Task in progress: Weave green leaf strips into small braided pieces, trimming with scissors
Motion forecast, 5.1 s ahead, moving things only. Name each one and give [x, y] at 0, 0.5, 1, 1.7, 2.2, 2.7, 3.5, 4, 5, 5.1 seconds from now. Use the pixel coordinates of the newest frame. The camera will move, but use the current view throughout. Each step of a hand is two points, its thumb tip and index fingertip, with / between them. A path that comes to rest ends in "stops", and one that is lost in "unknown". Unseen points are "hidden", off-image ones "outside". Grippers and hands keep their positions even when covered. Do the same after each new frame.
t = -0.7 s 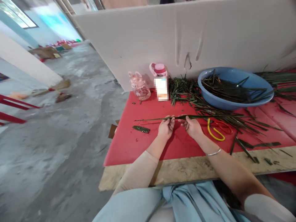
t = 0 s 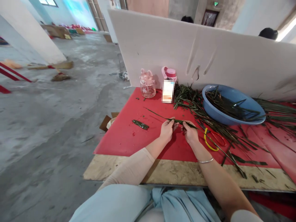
long green leaf strip: [179, 121] [180, 123] [182, 124] [184, 121] [187, 121] [187, 120] [190, 118] [190, 121] [192, 120] [192, 120]
left hand: [174, 119]/[174, 118] [176, 121]/[175, 119] [177, 122]/[176, 120] [175, 119]/[176, 120] [176, 125]/[175, 124] [175, 123]/[176, 116] [172, 123]/[175, 118] [172, 123]/[174, 118] [174, 125]/[176, 124] [174, 124]/[176, 124]
right hand: [183, 122]/[184, 122] [182, 122]/[183, 122] [181, 123]/[183, 122] [185, 120]/[186, 118] [179, 123]/[182, 119] [178, 123]/[178, 123] [183, 120]/[183, 122] [176, 126]/[176, 125] [180, 123]/[181, 123] [181, 122]/[182, 122]

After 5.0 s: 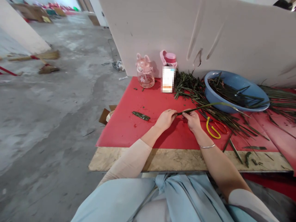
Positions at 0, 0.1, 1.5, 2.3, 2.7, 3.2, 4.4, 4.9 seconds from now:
long green leaf strip: [195, 109] [195, 109] [197, 111] [194, 107] [196, 108] [194, 106] [201, 116] [204, 117]
right hand: [183, 113]/[183, 113] [184, 112]/[184, 112] [182, 112]/[184, 110] [179, 114]/[181, 114] [179, 116]/[182, 111] [183, 110]/[183, 112] [177, 116]/[177, 115] [179, 115]/[180, 114]

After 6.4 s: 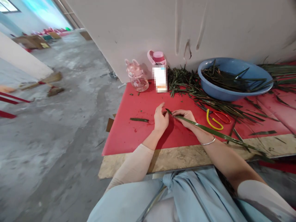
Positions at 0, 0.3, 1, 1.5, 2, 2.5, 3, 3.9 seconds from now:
long green leaf strip: [200, 126] [200, 126] [177, 97] [170, 97] [172, 92] [175, 94] [172, 93] [181, 93]
left hand: [167, 113]/[167, 105] [170, 110]/[170, 109] [174, 114]/[173, 109] [175, 112]/[175, 112] [172, 111]/[174, 111] [173, 112]/[176, 114] [176, 113]/[175, 115] [178, 114]/[179, 116]
right hand: [174, 117]/[173, 116] [174, 116]/[173, 115] [176, 112]/[177, 112] [175, 112]/[176, 113] [172, 116]/[175, 116] [174, 116]/[176, 116] [174, 117]/[174, 120] [176, 113]/[177, 114]

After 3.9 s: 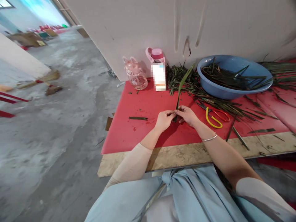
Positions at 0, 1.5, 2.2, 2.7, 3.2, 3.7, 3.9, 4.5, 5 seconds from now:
long green leaf strip: [179, 91] [185, 96] [183, 99] [176, 105] [172, 106] [178, 104] [178, 106] [177, 108] [178, 111]
right hand: [174, 111]/[176, 113] [178, 108]/[179, 111] [176, 112]/[177, 115] [175, 115]/[177, 120] [174, 122]/[178, 125] [176, 112]/[178, 116] [175, 115]/[178, 118] stops

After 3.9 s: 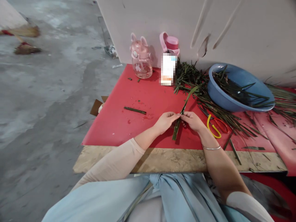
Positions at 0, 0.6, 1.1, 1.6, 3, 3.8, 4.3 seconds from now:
long green leaf strip: [184, 107] [183, 109] [183, 113] [179, 114] [179, 118] [178, 116] [181, 119]
left hand: [182, 114]/[178, 119] [182, 116]/[180, 121] [182, 116]/[178, 119] [181, 114]/[178, 117] [181, 115]/[178, 118] [179, 112]/[176, 112] [182, 116]/[180, 112]
right hand: [179, 116]/[180, 120] [179, 115]/[181, 122] [179, 116]/[181, 120] [178, 120]/[179, 124] [176, 116]/[178, 122] [180, 118]/[178, 117] [183, 114]/[185, 106]

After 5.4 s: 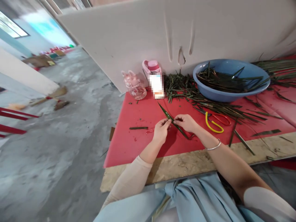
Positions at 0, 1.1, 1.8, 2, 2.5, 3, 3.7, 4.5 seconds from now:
long green leaf strip: [172, 120] [173, 103] [165, 112] [166, 111] [165, 117] [162, 112] [163, 115] [151, 106]
left hand: [172, 120]/[171, 121] [176, 112]/[180, 116] [168, 114]/[168, 118] [171, 116]/[169, 120] [167, 115]/[166, 120] [162, 113]/[165, 119] [171, 121]/[167, 120] [167, 119]/[164, 119]
right hand: [173, 122]/[174, 123] [181, 112]/[180, 111] [171, 120]/[172, 121] [171, 122]/[174, 123] [169, 127]/[173, 127] [171, 126]/[175, 126] [172, 125]/[173, 120] [174, 128]/[175, 127]

